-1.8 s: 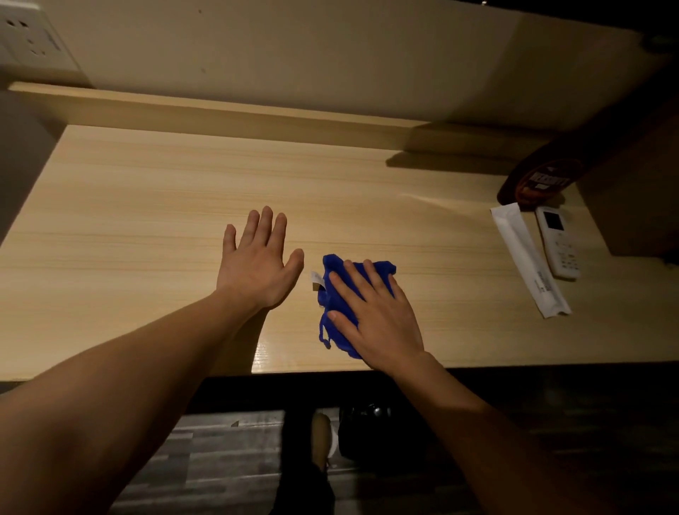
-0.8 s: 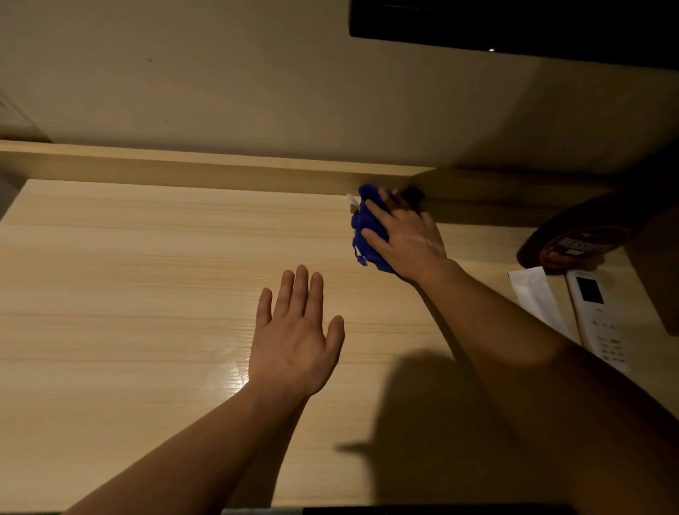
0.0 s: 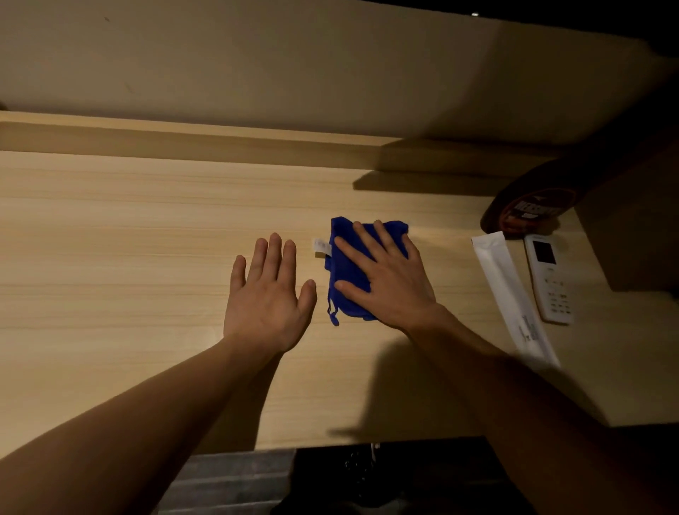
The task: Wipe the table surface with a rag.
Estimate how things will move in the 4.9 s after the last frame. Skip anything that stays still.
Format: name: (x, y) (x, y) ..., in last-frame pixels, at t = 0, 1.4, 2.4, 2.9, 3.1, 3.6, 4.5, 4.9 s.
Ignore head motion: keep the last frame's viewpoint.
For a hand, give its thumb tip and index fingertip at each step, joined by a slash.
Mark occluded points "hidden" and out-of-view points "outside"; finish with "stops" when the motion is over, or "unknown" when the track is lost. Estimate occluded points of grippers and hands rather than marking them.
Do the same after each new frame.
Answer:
blue rag: (363, 265) (410, 202) (425, 295) (437, 369) (436, 386) (230, 380) outside (35, 198)
left hand: (309, 277)/(286, 237) (318, 279)/(287, 236) (318, 280)/(286, 237) (318, 283)/(285, 240) (318, 286)/(286, 240) (217, 352)/(269, 346) outside outside
right hand: (339, 279)/(343, 235) (407, 193)/(403, 185) (403, 313)/(406, 265) (425, 384)/(425, 337) (427, 401)/(431, 367) (188, 422)/(221, 319) outside/(3, 156) (49, 170)/(71, 170)

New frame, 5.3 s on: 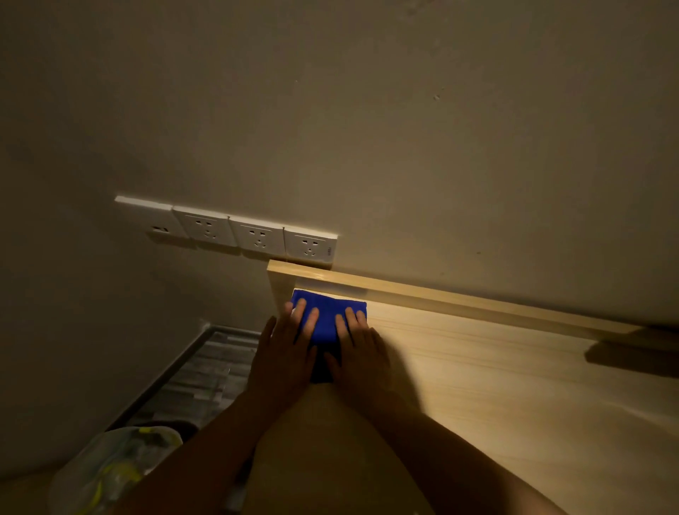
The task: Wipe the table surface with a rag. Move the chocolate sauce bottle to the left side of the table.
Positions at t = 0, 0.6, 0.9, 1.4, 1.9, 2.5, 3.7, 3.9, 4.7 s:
blue rag: (328, 325) (329, 328) (316, 327) (308, 329) stops
brown chocolate sauce bottle: outside outside outside outside outside outside outside (662, 399) (433, 327)
left hand: (315, 347)/(309, 314) (322, 350)/(311, 321) (393, 375)/(376, 323) outside/(611, 452) outside outside outside (640, 416)/(616, 382) (417, 345)/(409, 319)
right hand: (325, 362)/(341, 321) (344, 356)/(362, 320) (430, 387)/(451, 340) outside outside outside outside outside (456, 337)/(453, 309)

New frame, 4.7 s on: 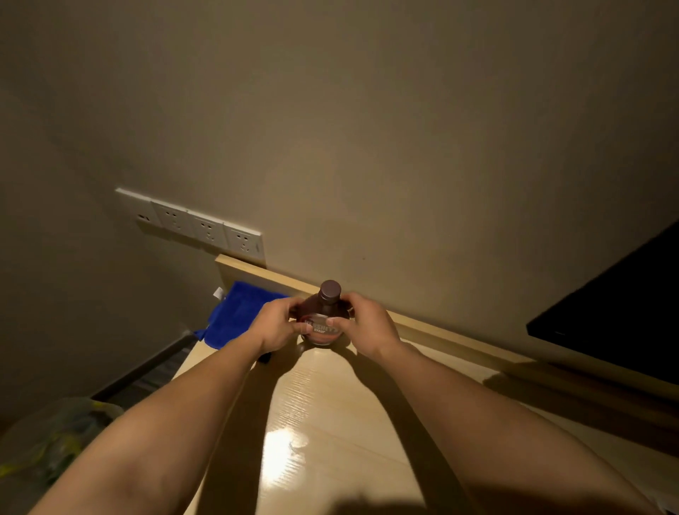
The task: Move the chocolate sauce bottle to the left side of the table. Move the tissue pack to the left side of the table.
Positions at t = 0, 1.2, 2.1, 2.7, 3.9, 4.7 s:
brown chocolate sauce bottle: (323, 315) (301, 291) stops
long white tissue pack: outside outside outside outside outside (383, 413)
left hand: (308, 329)/(310, 310) (284, 312)/(267, 293) (536, 488)/(495, 445) outside/(562, 488) outside/(520, 480) (294, 429)/(262, 399)
right hand: (329, 319)/(336, 300) (318, 307)/(338, 285) (585, 492)/(593, 464) outside outside/(594, 512) (373, 395)/(382, 395)

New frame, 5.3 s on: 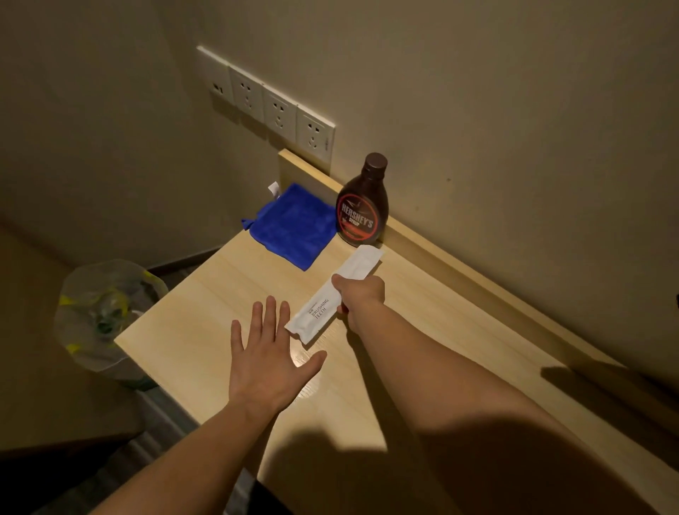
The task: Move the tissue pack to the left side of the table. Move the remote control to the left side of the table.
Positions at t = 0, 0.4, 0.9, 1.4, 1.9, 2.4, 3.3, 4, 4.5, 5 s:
long white tissue pack: (333, 294) (325, 293) (318, 291) (315, 289) (312, 287) (316, 282) stops
white remote control: outside outside outside outside outside outside outside (630, 510) (458, 368) (367, 299)
left hand: (323, 348)/(281, 300) (323, 347)/(254, 306) (323, 347)/(255, 305) (322, 347)/(254, 306) (323, 347)/(253, 305) (331, 357)/(269, 308) outside/(566, 486) (539, 514)/(490, 431) (344, 406)/(275, 374) (338, 399)/(272, 369)
right hand: (335, 276)/(349, 282) (324, 275)/(340, 280) (318, 280)/(334, 277) (318, 278)/(336, 280) (318, 277)/(336, 280) (434, 345)/(456, 348) outside outside (446, 388)/(474, 379) (347, 301)/(375, 299)

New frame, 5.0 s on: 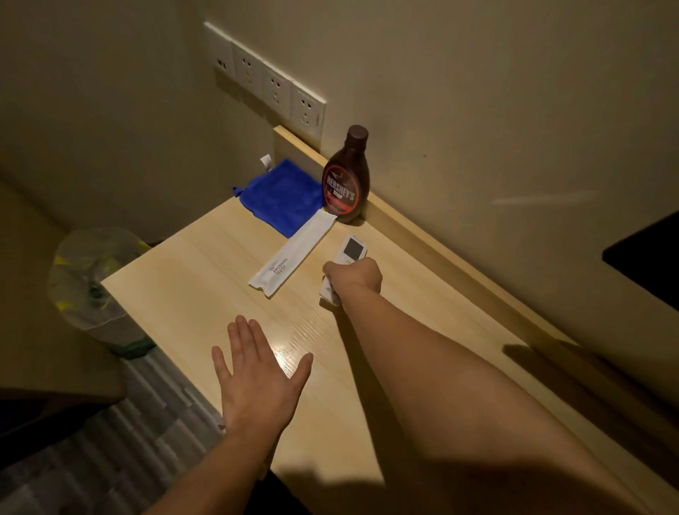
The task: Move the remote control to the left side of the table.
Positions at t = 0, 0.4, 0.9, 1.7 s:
white remote control: (344, 269) (328, 248) stops
right hand: (324, 265)/(351, 268) (308, 245)/(341, 254) (323, 250)/(340, 255) (323, 249)/(336, 260)

